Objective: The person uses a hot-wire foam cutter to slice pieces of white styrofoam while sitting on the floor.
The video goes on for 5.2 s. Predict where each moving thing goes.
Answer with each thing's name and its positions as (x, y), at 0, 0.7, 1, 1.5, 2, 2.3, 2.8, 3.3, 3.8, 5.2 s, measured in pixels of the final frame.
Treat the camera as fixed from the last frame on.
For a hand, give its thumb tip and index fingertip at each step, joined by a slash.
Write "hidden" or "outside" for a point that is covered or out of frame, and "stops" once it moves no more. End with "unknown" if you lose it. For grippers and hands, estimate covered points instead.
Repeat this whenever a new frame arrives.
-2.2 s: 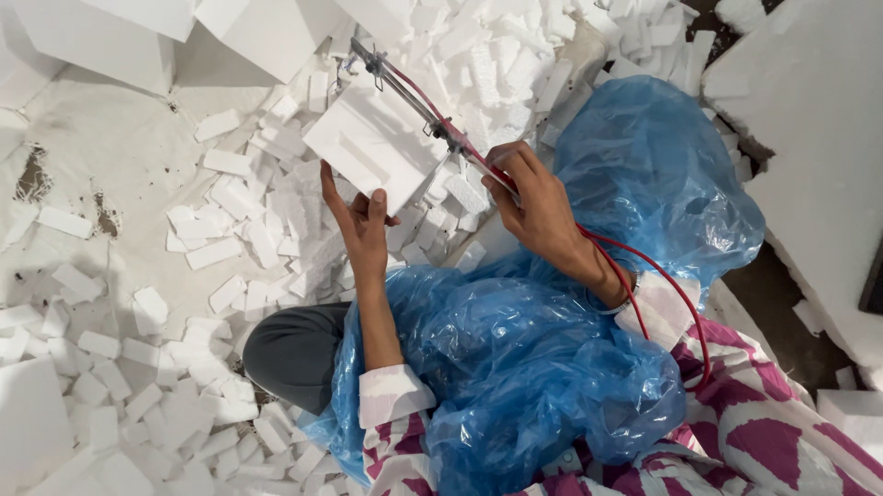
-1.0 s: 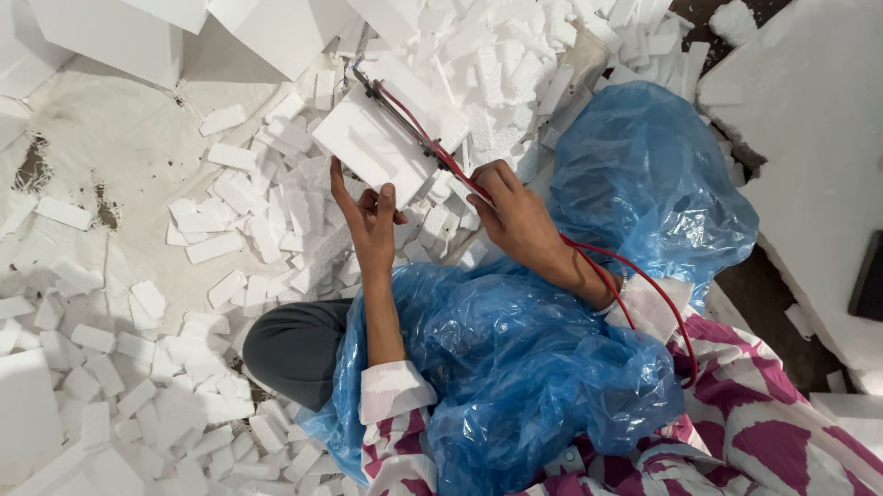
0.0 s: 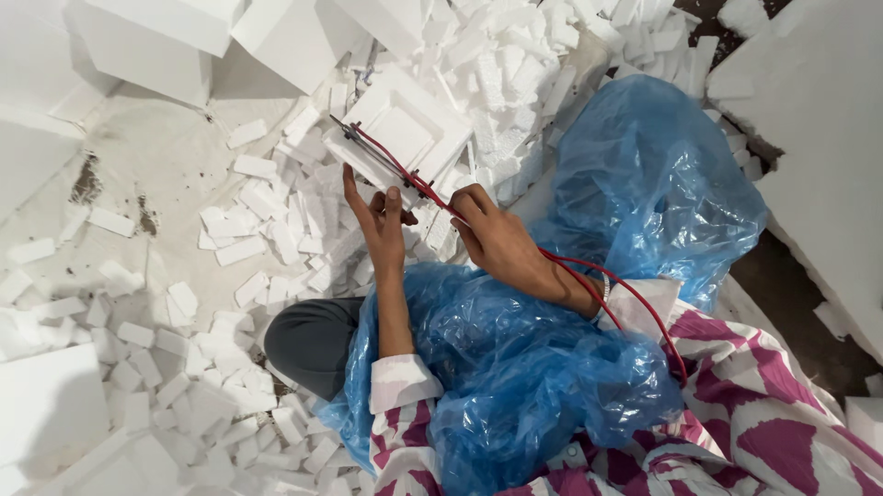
hot-wire foam cutter with red cable: (415, 182) (529, 69) (538, 84) (551, 74) (500, 95) (479, 124) (469, 134) (467, 138) (447, 152) (469, 129)
square white foam block: (390, 141) (215, 290) (111, 379) stops
square white foam block: hidden hidden hidden (318, 70) (380, 158) (396, 151) (400, 146) (403, 143) (402, 140) (410, 142)
left hand: (395, 186)/(347, 165) (198, 354)/(161, 350) (207, 302)/(194, 287) (318, 123)/(288, 99) (367, 211)/(367, 221) (392, 203)/(391, 213) (404, 195)/(404, 206) (412, 191)/(369, 174) (413, 190)/(371, 174) (405, 189)/(375, 176)
right hand: (454, 224)/(456, 208) (553, 130)/(562, 129) (552, 136)/(566, 135) (559, 128)/(574, 129) (523, 148)/(539, 141) (512, 176)/(520, 160) (509, 183)/(515, 169) (499, 184)/(504, 169) (482, 201)/(493, 186) (509, 185)/(516, 172)

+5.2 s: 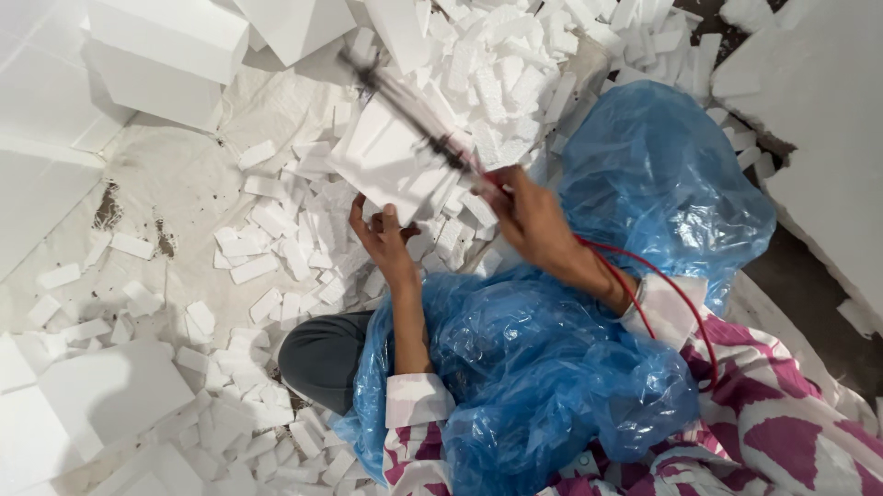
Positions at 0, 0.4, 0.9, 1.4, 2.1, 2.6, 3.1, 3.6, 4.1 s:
hot-wire foam cutter with red cable: (444, 145) (510, 74) (492, 95) (442, 147) (439, 154) (431, 172) (422, 188) (420, 202) (422, 195)
square white foam block: (393, 158) (391, 163) (382, 159) (382, 170) (377, 170) (377, 169) (377, 169) (382, 168) (392, 164)
left hand: (390, 205)/(363, 194) (316, 224)/(314, 202) (353, 215)/(339, 204) (376, 205)/(352, 194) (372, 202)/(353, 194) (375, 203)/(355, 192) stops
right hand: (488, 197)/(494, 184) (523, 125)/(541, 119) (517, 141)/(532, 134) (486, 191)/(495, 177) (484, 193)/(489, 176) (472, 213)/(483, 199) (465, 228)/(473, 210) (462, 237)/(468, 222) (467, 230)/(471, 215)

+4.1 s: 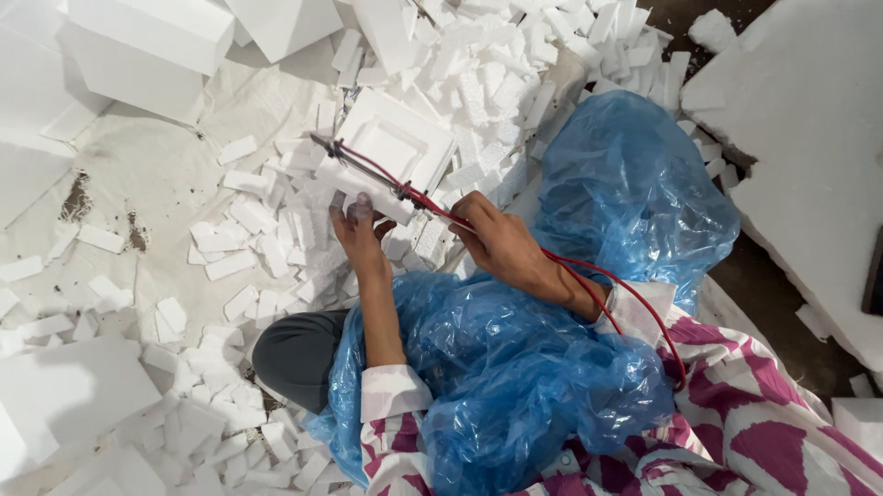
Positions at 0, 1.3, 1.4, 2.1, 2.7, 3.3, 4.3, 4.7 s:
hot-wire foam cutter with red cable: (410, 193) hidden hidden (496, 111) (498, 128) (494, 123) (447, 146) (446, 147)
square white foam block: (382, 160) (73, 395) (139, 405) (64, 413) stops
square white foam block: (152, 30) (152, 30) (152, 30) (152, 30) (153, 49) (381, 195) (383, 166) (383, 165)
left hand: (364, 196)/(345, 187) (142, 412)/(81, 437) (93, 457)/(69, 442) (302, 313)/(285, 301) (177, 72)/(124, 96) (357, 239)/(320, 222) (385, 206)/(339, 192) (388, 207)/(340, 192)
right hand: (452, 230)/(457, 215) (494, 133)/(501, 131) (505, 133)/(514, 129) (511, 158)/(525, 153) (518, 173)/(532, 166) (514, 168)/(525, 164) (482, 191)/(491, 173) (483, 192)/(490, 176)

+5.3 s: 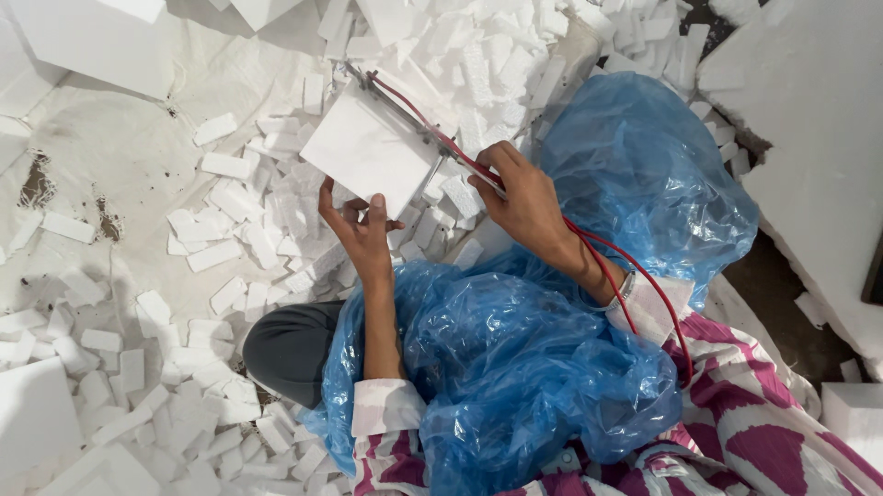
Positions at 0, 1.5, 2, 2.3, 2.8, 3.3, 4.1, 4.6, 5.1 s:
hot-wire foam cutter with red cable: (439, 138) (407, 178) (482, 93) (511, 71) (501, 74) (471, 98) (462, 116) (511, 71) (429, 139)
square white foam block: (370, 150) (373, 145) (384, 147) (372, 154) (352, 153) (375, 151) (371, 158) (351, 161) (366, 155)
left hand: (381, 195)/(327, 177) (384, 190)/(335, 172) (358, 195)/(331, 176) (301, 204)/(291, 184) (323, 197)/(303, 185) (344, 182)/(317, 169) (370, 223)/(325, 217) (331, 221)/(309, 203) (359, 201)/(324, 186)
right hand: (473, 181)/(481, 164) (449, 220)/(455, 210) (503, 160)/(511, 151) (530, 125)/(546, 118) (525, 127)/(537, 125) (510, 145)/(514, 146) (497, 161)/(507, 149) (527, 128)/(541, 116) (474, 184)/(480, 166)

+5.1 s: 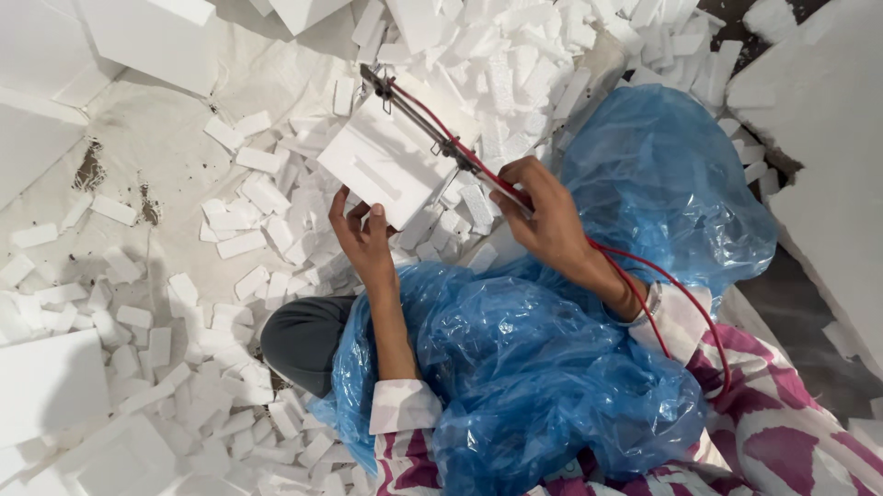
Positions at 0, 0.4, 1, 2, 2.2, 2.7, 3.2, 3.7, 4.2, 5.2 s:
hot-wire foam cutter with red cable: (455, 149) (457, 155) (447, 160) (436, 193) (431, 194) (527, 86) (610, 91) (593, 95) (541, 100) (495, 134)
square white foam block: (388, 160) (391, 160) (397, 161) (406, 156) (403, 156) (375, 207) hidden hidden hidden hidden
square white foam block: (418, 22) (418, 22) (418, 22) (418, 22) (418, 22) (418, 22) (418, 22) (388, 18) (404, 155) (419, 147)
left hand: (378, 204)/(344, 187) (384, 206)/(349, 187) (396, 202)/(360, 183) (405, 197)/(370, 179) (403, 199)/(368, 182) (354, 277)/(320, 259) (343, 198)/(306, 182) (368, 51)/(347, 53) (401, 211)/(381, 205) (425, 195)/(399, 187)
right hand: (496, 196)/(504, 178) (493, 197)/(502, 183) (484, 209)/(494, 194) (474, 233)/(481, 221) (471, 233)/(477, 221) (550, 147)/(562, 142) (610, 151)/(629, 147) (594, 149)/(612, 145) (563, 157)/(576, 143) (531, 183)/(537, 165)

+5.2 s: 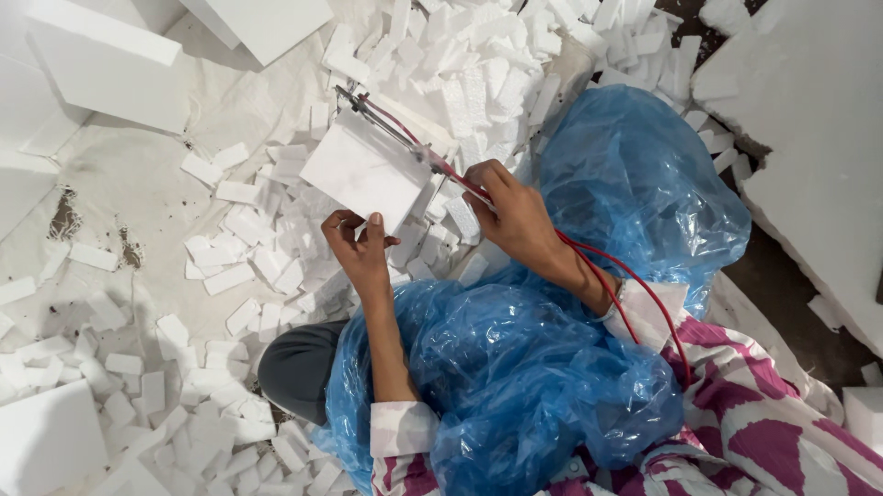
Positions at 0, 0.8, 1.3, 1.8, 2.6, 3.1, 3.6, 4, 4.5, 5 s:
hot-wire foam cutter with red cable: (428, 156) (415, 180) (405, 200) (406, 197) (513, 79) (444, 151) (441, 169) (435, 167) (423, 184) (411, 205)
square white foam block: (367, 171) (365, 167) (370, 165) (370, 160) (377, 159) (378, 176) (379, 178) (377, 179) (383, 171) (384, 166)
left hand: (375, 216)/(351, 211) (377, 216)/(342, 204) (380, 214)/(344, 203) (379, 213)/(337, 203) (337, 216)/(317, 200) (351, 209)/(340, 194) (351, 209)/(342, 196) (352, 210)/(343, 196) (359, 209)/(349, 194) (360, 207)/(349, 192)
right hand: (467, 198)/(471, 180) (453, 225)/(458, 208) (444, 240)/(450, 223) (456, 235)/(459, 219) (529, 135)/(543, 124) (486, 195)/(494, 176) (479, 212)/(486, 193) (479, 213)/(479, 193) (463, 232)/(468, 212) (455, 247)/(459, 229)

